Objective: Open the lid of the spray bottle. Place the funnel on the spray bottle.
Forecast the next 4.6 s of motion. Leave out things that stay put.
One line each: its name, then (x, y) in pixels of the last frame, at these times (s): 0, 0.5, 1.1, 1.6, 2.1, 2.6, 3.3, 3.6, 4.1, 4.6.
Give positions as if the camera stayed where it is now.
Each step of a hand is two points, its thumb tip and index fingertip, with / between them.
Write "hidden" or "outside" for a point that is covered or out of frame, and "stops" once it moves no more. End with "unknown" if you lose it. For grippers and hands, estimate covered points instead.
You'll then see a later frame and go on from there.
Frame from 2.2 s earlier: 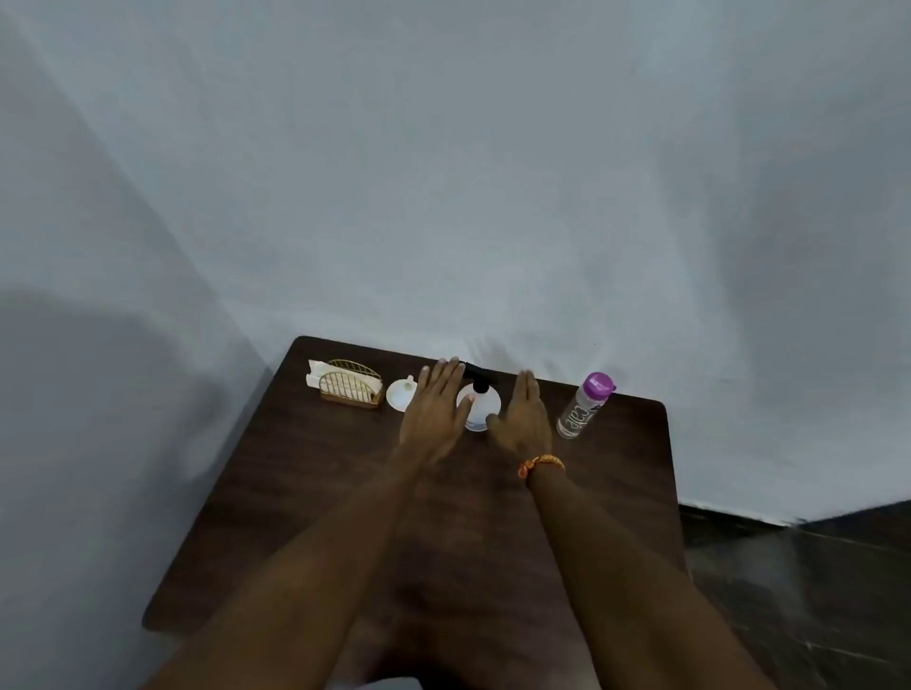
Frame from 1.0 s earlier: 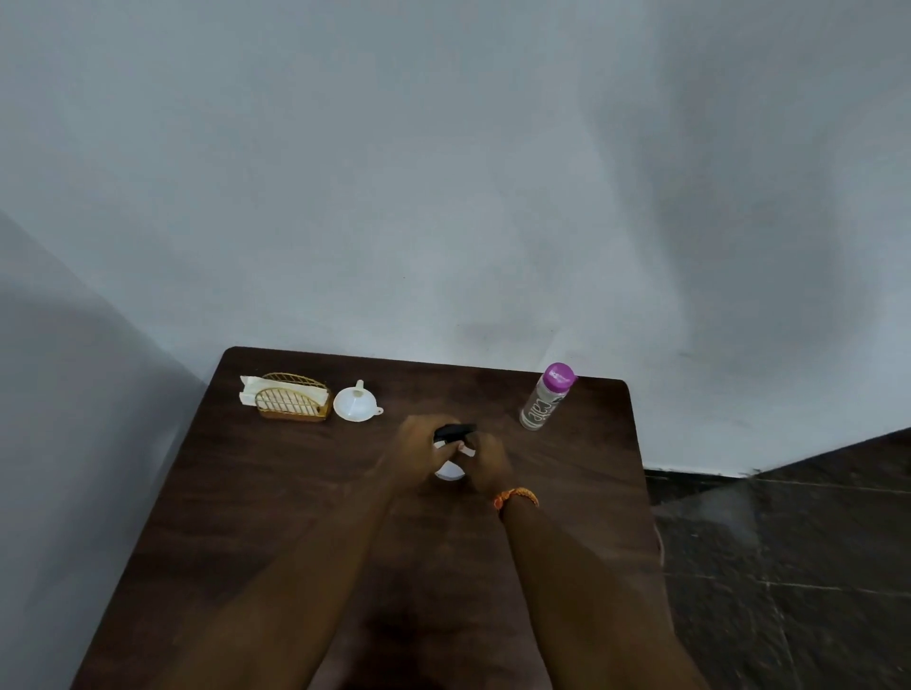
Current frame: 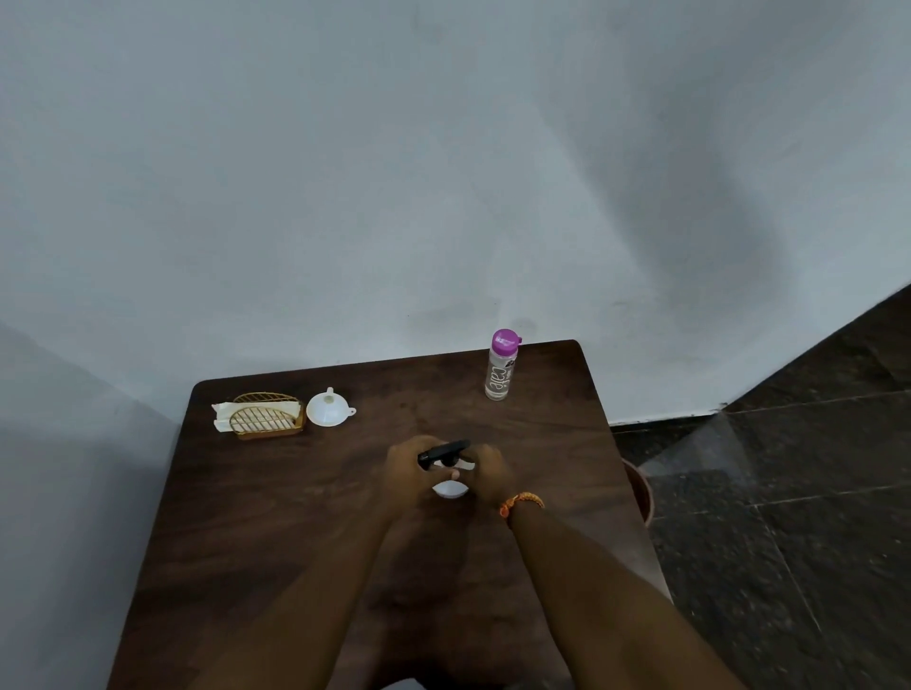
white spray bottle: (450, 482) (455, 508) (451, 489) (451, 481) (454, 474) (458, 479) (449, 488) stops
black spray head with tube: (443, 454) (438, 439) (426, 423) (421, 423) (411, 417) (336, 499) (390, 525) stops
white funnel: (329, 408) (329, 408) (329, 408) (329, 408) (329, 408) (329, 408) (329, 408) (329, 408) (330, 406) (345, 424)
left hand: (455, 476)/(450, 452) (456, 454)/(453, 465) (458, 436)/(446, 426) (431, 439)/(432, 425) (433, 421)/(428, 405) (359, 500)/(350, 506) (378, 512)/(366, 540) (333, 455)/(334, 465) (316, 426)/(317, 400) (327, 426)/(322, 424)
right hand: (447, 465)/(445, 459) (443, 472)/(448, 482) (433, 454)/(447, 468) (433, 452)/(442, 458) (443, 463)/(449, 452) (454, 483)/(456, 456) (482, 474)/(457, 445) (439, 417)/(425, 401) (346, 427)/(335, 417) (356, 412)/(348, 416)

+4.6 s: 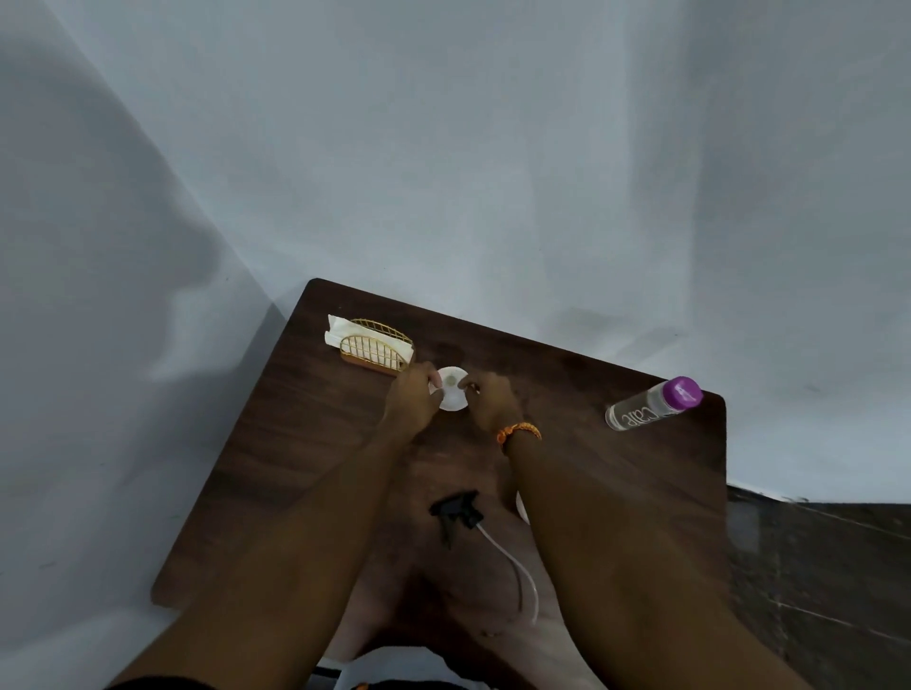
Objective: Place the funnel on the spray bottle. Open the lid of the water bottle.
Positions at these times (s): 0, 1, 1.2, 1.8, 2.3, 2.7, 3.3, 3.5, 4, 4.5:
white funnel: (451, 388) (591, 466) (589, 481) (583, 494) (578, 505) stops
clear water bottle: (641, 408) (641, 408) (641, 408) (641, 408) (641, 408) (644, 407) (628, 409) (626, 409) (623, 418) (617, 421)
purple bottle cap: (682, 393) (682, 393) (682, 393) (682, 393) (682, 393) (682, 393) (675, 390) (675, 388) (677, 401) (663, 403)
left hand: (441, 390)/(437, 386) (578, 459)/(585, 456) (579, 478)/(585, 468) (578, 488)/(582, 476) (591, 489)/(590, 487) (663, 415)/(653, 405) (687, 409)/(686, 379) (698, 409)/(682, 388) (686, 434)/(666, 388) (665, 436)/(662, 388)
right hand: (474, 387)/(463, 386) (620, 461)/(611, 456) (619, 482)/(611, 475) (613, 496)/(606, 487) (601, 488)/(595, 480) (660, 449)/(662, 441) (651, 412)/(667, 392) (653, 409)/(663, 395) (648, 422)/(664, 399) (649, 424)/(658, 405)

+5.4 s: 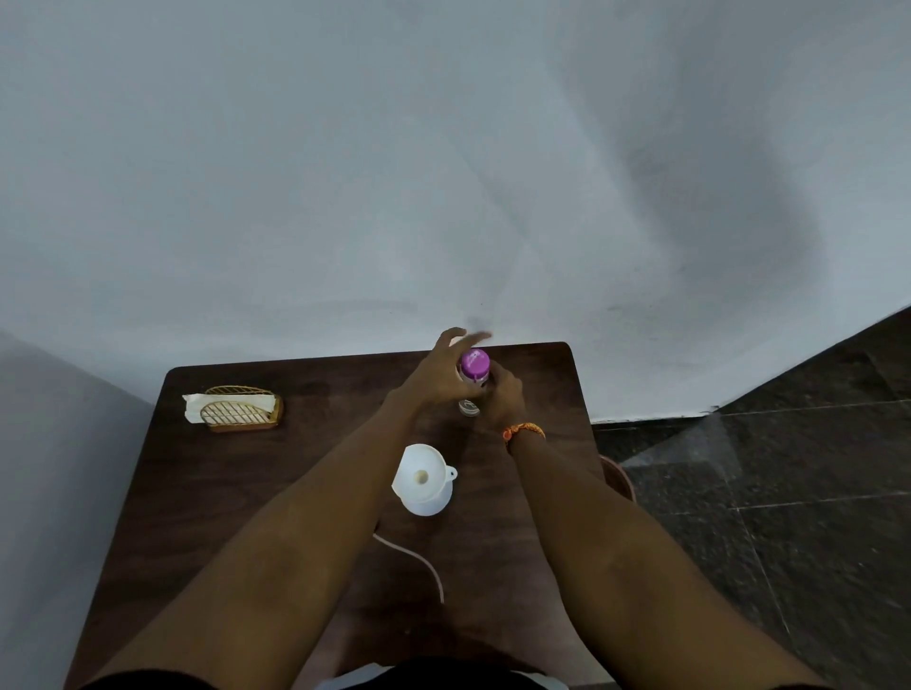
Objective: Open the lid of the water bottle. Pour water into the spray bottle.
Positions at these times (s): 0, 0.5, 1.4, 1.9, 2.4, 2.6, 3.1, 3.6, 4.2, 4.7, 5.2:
clear water bottle: (471, 396) (472, 385) (458, 396) (461, 415) (467, 438) (478, 441) (487, 443) (490, 444) (494, 436) (492, 433) (490, 429)
purple bottle cap: (475, 363) (437, 346) (377, 443) (374, 471) hidden hidden hidden hidden hidden hidden hidden
left hand: (488, 390)/(487, 337) (456, 365)/(440, 342) (376, 450)/(369, 418) (399, 437)/(402, 433) (399, 457)/(400, 440) (401, 461)/(404, 443) (395, 465)/(401, 447) stops
right hand: (467, 392)/(476, 371) (462, 393)/(471, 370) (450, 415)/(456, 386) (456, 438)/(454, 405) (459, 459)/(456, 423) (464, 464)/(459, 430) (480, 465)/(466, 433) (484, 465)/(470, 434) (492, 458)/(473, 426) (490, 455)/(472, 424) (487, 450)/(469, 420)

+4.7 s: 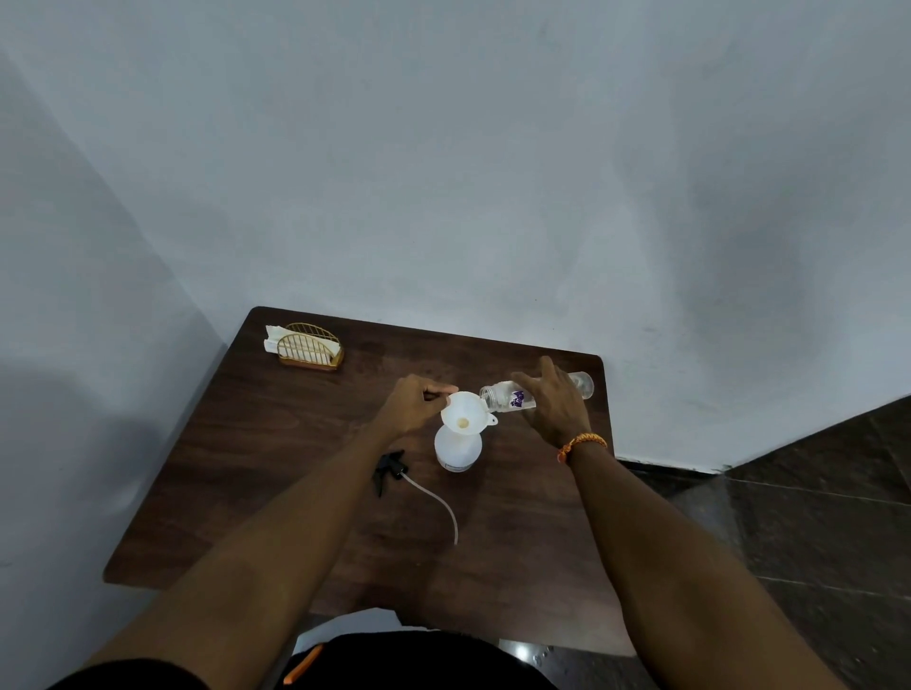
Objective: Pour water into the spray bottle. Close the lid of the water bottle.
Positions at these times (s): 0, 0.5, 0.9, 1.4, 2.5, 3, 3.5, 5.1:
clear water bottle: (534, 393) (533, 390) (534, 390) (534, 389) (533, 385) (533, 384) (531, 383) (492, 373)
left hand: (441, 399)/(450, 388) (444, 400)/(453, 389) (442, 400)/(450, 388) (441, 399)/(451, 389) (443, 401)/(452, 390) (444, 401)/(453, 391) (442, 399)/(452, 389) (421, 372)/(424, 366)
right hand: (527, 414)/(517, 385) (525, 410)/(515, 381) (526, 410)/(514, 382) (527, 407)/(515, 381) (522, 404)/(511, 379) (520, 400)/(510, 377) (518, 399)/(507, 376) (486, 389)/(493, 359)

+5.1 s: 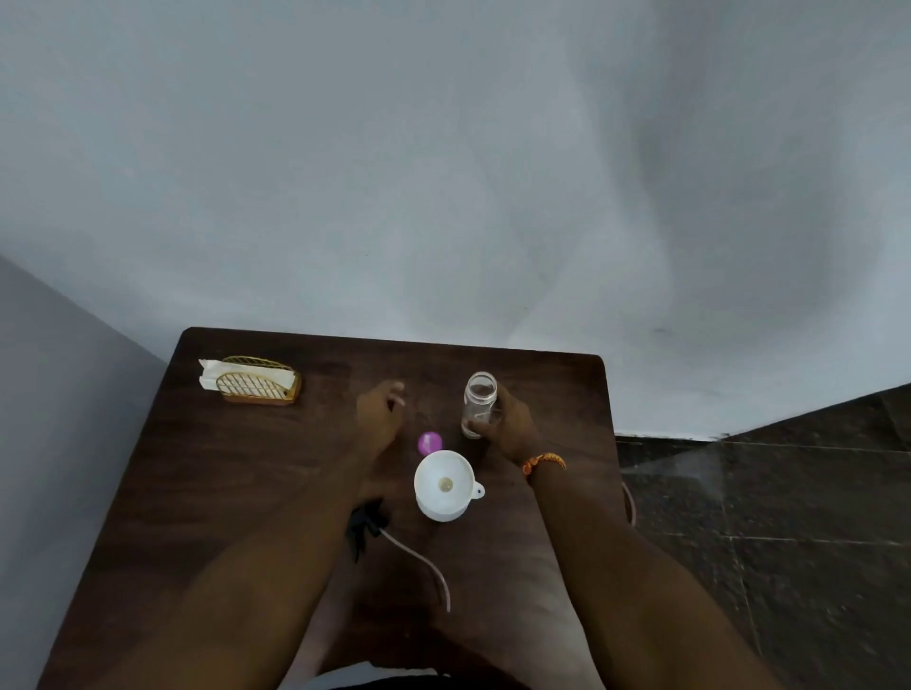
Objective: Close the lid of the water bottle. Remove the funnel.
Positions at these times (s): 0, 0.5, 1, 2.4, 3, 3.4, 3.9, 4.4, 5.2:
clear water bottle: (478, 407) (487, 421) (488, 420) (520, 408) (528, 411) (530, 391) (522, 392) stops
purple bottle cap: (430, 444) (430, 422) (429, 400) (530, 364) (536, 374) (542, 362) stops
right hand: (472, 429)/(478, 389) (477, 440)/(482, 400) (482, 443)/(489, 406) (498, 416)/(522, 379) (507, 419)/(524, 393) (518, 400)/(536, 367) (510, 402)/(528, 377) (518, 434)/(519, 445) (481, 470)/(479, 470)

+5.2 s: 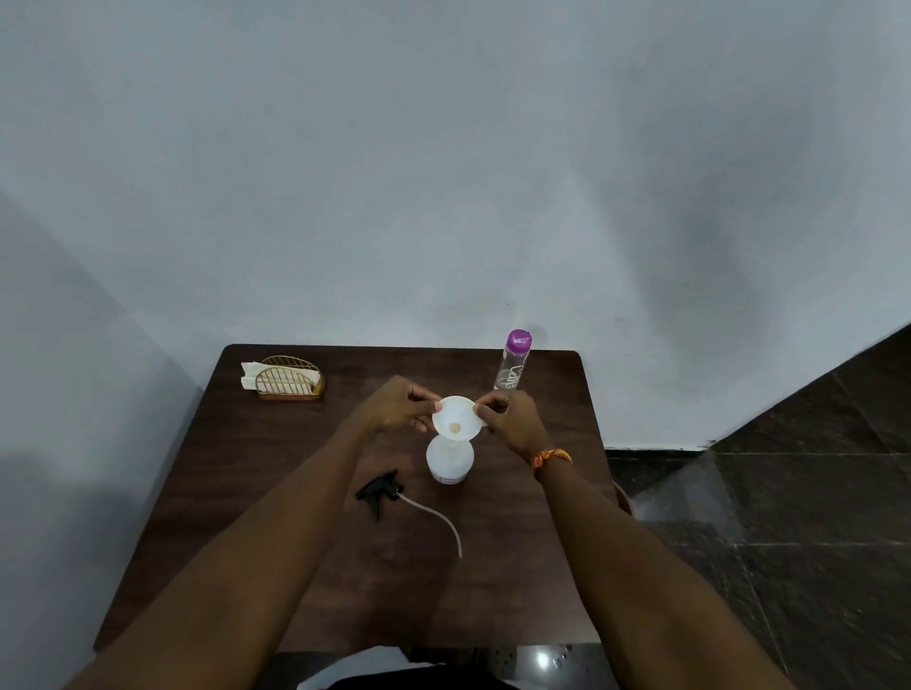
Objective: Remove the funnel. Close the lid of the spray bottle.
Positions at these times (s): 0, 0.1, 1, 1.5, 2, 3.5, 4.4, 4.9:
black spray head with tube: (379, 489) (379, 489) (379, 489) (379, 489) (379, 489) (382, 494) (392, 363) (439, 336)
white funnel: (457, 420) (457, 421) (404, 365) (343, 358) (341, 374) stops
left hand: (439, 410)/(444, 405) (440, 410)/(444, 406) (389, 352)/(391, 349) (331, 350)/(337, 349) (330, 372)/(336, 367) (374, 491)/(378, 471) (393, 373)/(400, 357) (440, 346)/(437, 331)
right hand: (478, 410)/(477, 412) (479, 410)/(477, 412) (426, 356)/(423, 353) (367, 360)/(365, 358) (364, 380)/(362, 377) (444, 424)/(445, 423) (415, 417)/(414, 423) (470, 425)/(472, 426)

